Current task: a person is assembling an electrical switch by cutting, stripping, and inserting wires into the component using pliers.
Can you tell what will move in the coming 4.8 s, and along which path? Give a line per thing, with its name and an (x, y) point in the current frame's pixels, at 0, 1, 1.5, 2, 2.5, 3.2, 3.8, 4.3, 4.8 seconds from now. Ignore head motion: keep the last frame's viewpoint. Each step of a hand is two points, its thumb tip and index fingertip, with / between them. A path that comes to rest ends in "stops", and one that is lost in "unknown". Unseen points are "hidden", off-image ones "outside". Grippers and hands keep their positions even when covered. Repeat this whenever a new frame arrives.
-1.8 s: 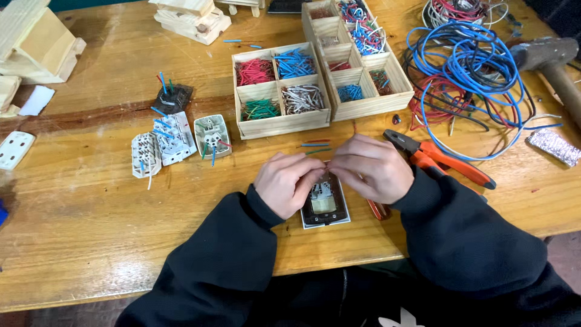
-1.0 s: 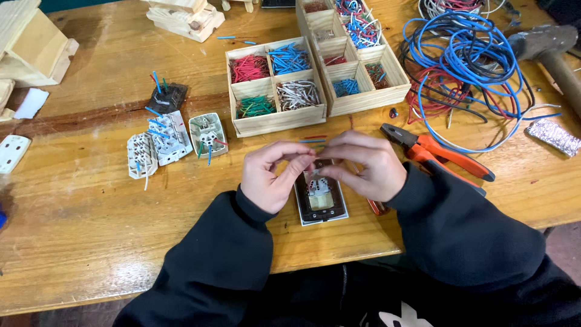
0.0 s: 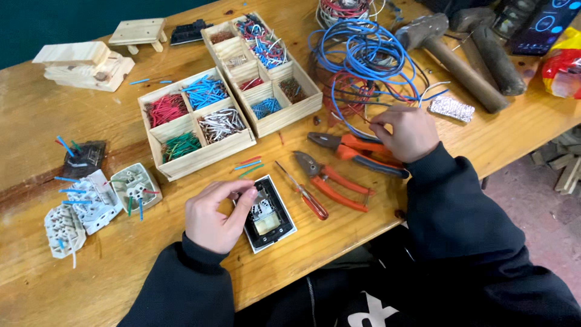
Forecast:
length of blue wire: hidden (371, 98) (498, 69) (509, 48) outside (271, 206) (265, 197) stops
long white wire: (386, 127) (374, 129) (401, 72) (381, 148) (381, 148) (381, 148) (362, 145) (374, 119) (363, 140)
left hand: (255, 190)/(253, 185) (255, 189)/(255, 187) (255, 192)/(256, 187) (255, 192)/(257, 186) (255, 193)/(256, 189) (274, 207)/(270, 200) (268, 195)/(261, 195) (269, 196)/(263, 193) (265, 199)/(262, 192)
right hand: (375, 125)/(377, 123) (372, 108)/(374, 104) (528, 26)/(508, 27) (531, 15)/(528, 12) outside/(564, 2) (296, 184)/(287, 181) (385, 146)/(380, 140) (392, 116)/(394, 105) (354, 165)/(355, 136)

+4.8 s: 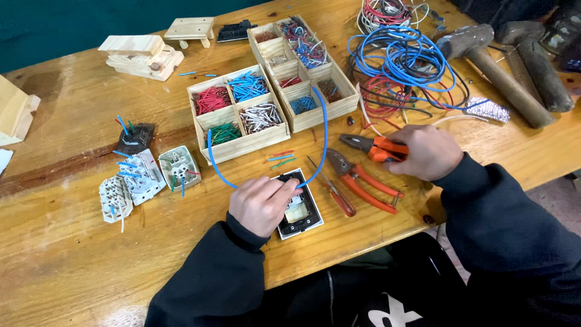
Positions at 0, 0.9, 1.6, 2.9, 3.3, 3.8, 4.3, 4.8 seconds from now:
orange and grey combination pliers: (381, 149) (348, 173) (321, 181) (328, 194) (327, 208) (347, 175) (378, 186) (393, 185)
length of blue wire: (298, 186) (294, 186) (302, 189) (320, 194) (330, 167) (329, 124) (341, 170) (356, 172)
curved blue wire offcut: hidden hidden hidden hidden (226, 185) (205, 192) (289, 75) (425, 98)
left hand: (298, 190)/(295, 183) (291, 187)/(291, 179) (290, 192)/(288, 193) (300, 203)/(299, 200) (306, 208)/(305, 211) (282, 180)/(277, 174) (356, 129)/(349, 134) (383, 107)/(391, 111)
right hand: (384, 168)/(389, 139) (346, 172)/(334, 146) (328, 175)/(316, 151) (321, 184)/(325, 175) (320, 197)/(319, 187) (340, 170)/(344, 157) (375, 176)/(377, 171) (390, 184)/(389, 177)

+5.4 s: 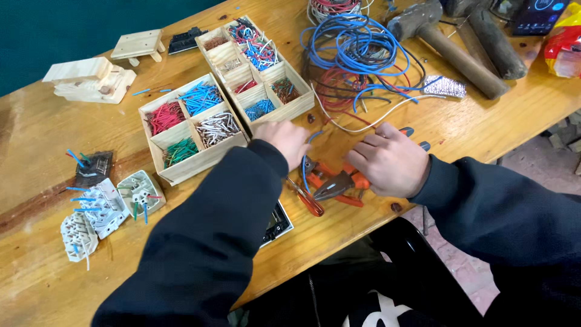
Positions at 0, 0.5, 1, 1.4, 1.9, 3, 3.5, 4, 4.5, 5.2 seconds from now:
orange and grey combination pliers: (356, 176) (357, 167) (293, 168) (193, 194) (153, 215) (131, 230) (95, 252) (207, 222) (187, 260) (229, 203)
length of blue wire: (304, 160) (294, 159) (254, 216) (240, 216) (240, 220) (249, 212) (249, 212) (254, 218) (247, 244) (237, 218)
left hand: (310, 147)/(299, 143) (305, 135)/(306, 129) (277, 184)/(284, 180) (253, 183)/(260, 182) (251, 189)/(260, 188) (260, 196)/(266, 192) (259, 196)/(263, 196) (267, 202)/(274, 202) (278, 217)/(280, 237) (249, 200)/(254, 199)
right hand: (348, 174)/(361, 163) (356, 157)/(362, 153) (340, 145)/(308, 123) (275, 148)/(263, 138) (272, 154)/(265, 149) (264, 153)/(257, 140) (265, 159)/(269, 151) (283, 177)/(288, 161) (283, 181)/(285, 168) (287, 165)/(295, 152)

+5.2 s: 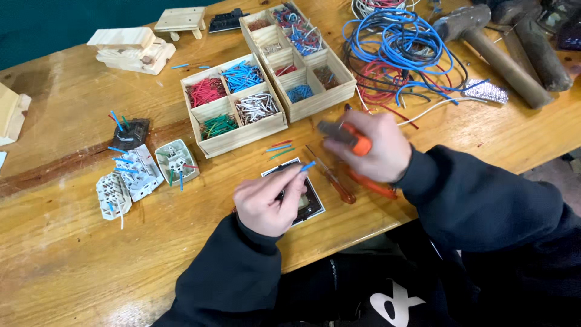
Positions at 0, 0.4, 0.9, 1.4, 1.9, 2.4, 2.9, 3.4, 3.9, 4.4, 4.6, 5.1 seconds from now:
orange and grey combination pliers: (357, 142) (363, 123) (422, 64) (392, 116) (398, 119) (383, 130) (396, 138) stops
orange-handled shears: (361, 176) (361, 176) (361, 176) (361, 176) (361, 176) (361, 176) (359, 161) (356, 143) (375, 140) (355, 139) (360, 143) (341, 164)
length of blue wire: (286, 189) (290, 200) (289, 202) (289, 198) (290, 196) (290, 197) (286, 194) (283, 198) (283, 197) (279, 191) (280, 185) (291, 186)
left hand: (299, 173)/(305, 172) (305, 169)/(313, 171) (306, 173)/(311, 170) (306, 169)/(310, 170) (307, 168)/(311, 169) (305, 168)/(310, 169) (300, 166)/(304, 165) (296, 164)/(305, 161) (294, 163)/(304, 159) (286, 158)/(295, 154) (289, 158)/(293, 154) (305, 171)/(304, 165)
right hand: (333, 146)/(341, 134) (337, 136)/(350, 123) (388, 76)/(399, 90) (381, 127)/(391, 118) (384, 136)/(395, 113) (363, 151)/(388, 124) (353, 169)/(370, 147) (345, 166)/(353, 128) (357, 150)/(339, 132) (340, 166)/(329, 129) (344, 163)/(349, 141) (324, 175)/(314, 154)

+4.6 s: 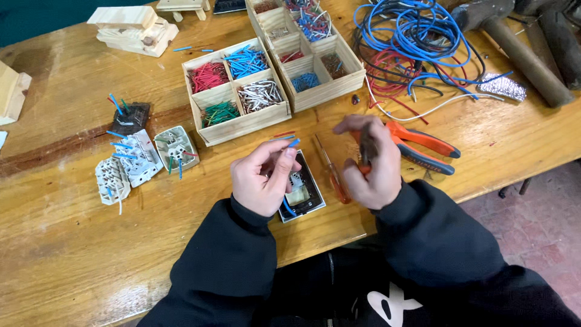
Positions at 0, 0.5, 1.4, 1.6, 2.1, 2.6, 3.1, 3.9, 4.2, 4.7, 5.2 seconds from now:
orange-handled shears: (366, 150) (336, 167) (343, 179) (343, 176) (347, 171) (352, 177) (345, 185) (360, 187) (355, 186) (357, 183) (364, 184)
length of blue wire: (281, 178) (292, 180) (289, 200) (290, 197) (298, 197) (276, 187) (280, 219) (275, 187) (280, 219) (273, 194) (280, 171)
left hand: (290, 151)/(295, 147) (307, 165)/(306, 158) (307, 172)/(316, 174) (309, 170)/(318, 169) (322, 174)/(317, 150) (299, 165)/(283, 209) (314, 179)/(303, 187) (313, 178)/(298, 223) (323, 189)/(321, 184) (317, 188)/(316, 184) (310, 179)/(318, 188)
right hand: (348, 158)/(354, 135) (327, 169)/(318, 147) (316, 178)/(311, 156) (316, 175)/(313, 153) (328, 169)/(318, 149) (330, 168)/(316, 149) (321, 184)/(306, 165) (337, 177)/(320, 165) (330, 178)/(311, 163) (335, 174)/(315, 159) (339, 175)/(324, 153)

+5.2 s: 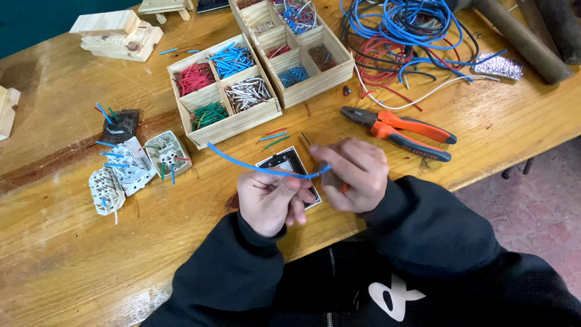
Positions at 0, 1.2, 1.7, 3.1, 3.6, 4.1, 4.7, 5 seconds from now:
orange-handled shears: (336, 183) (334, 185) (331, 187) (333, 197) (332, 191) (349, 151) (399, 141) (395, 142)
length of blue wire: (267, 171) (282, 192) (284, 215) (295, 223) (300, 209) (299, 200) (295, 182) (296, 184)
left hand: (297, 176)/(307, 185) (311, 188)/(312, 183) (309, 184)/(317, 200) (311, 208)/(309, 233) (311, 212)/(313, 213) (310, 197)/(325, 172) (303, 175)/(315, 188) (309, 177)/(318, 192)
right hand: (326, 170)/(309, 150) (306, 184)/(306, 160) (314, 180)/(302, 162) (312, 203)/(296, 184) (317, 202)/(295, 175) (327, 158)/(325, 163) (398, 134)/(391, 128) (396, 133)/(389, 125)

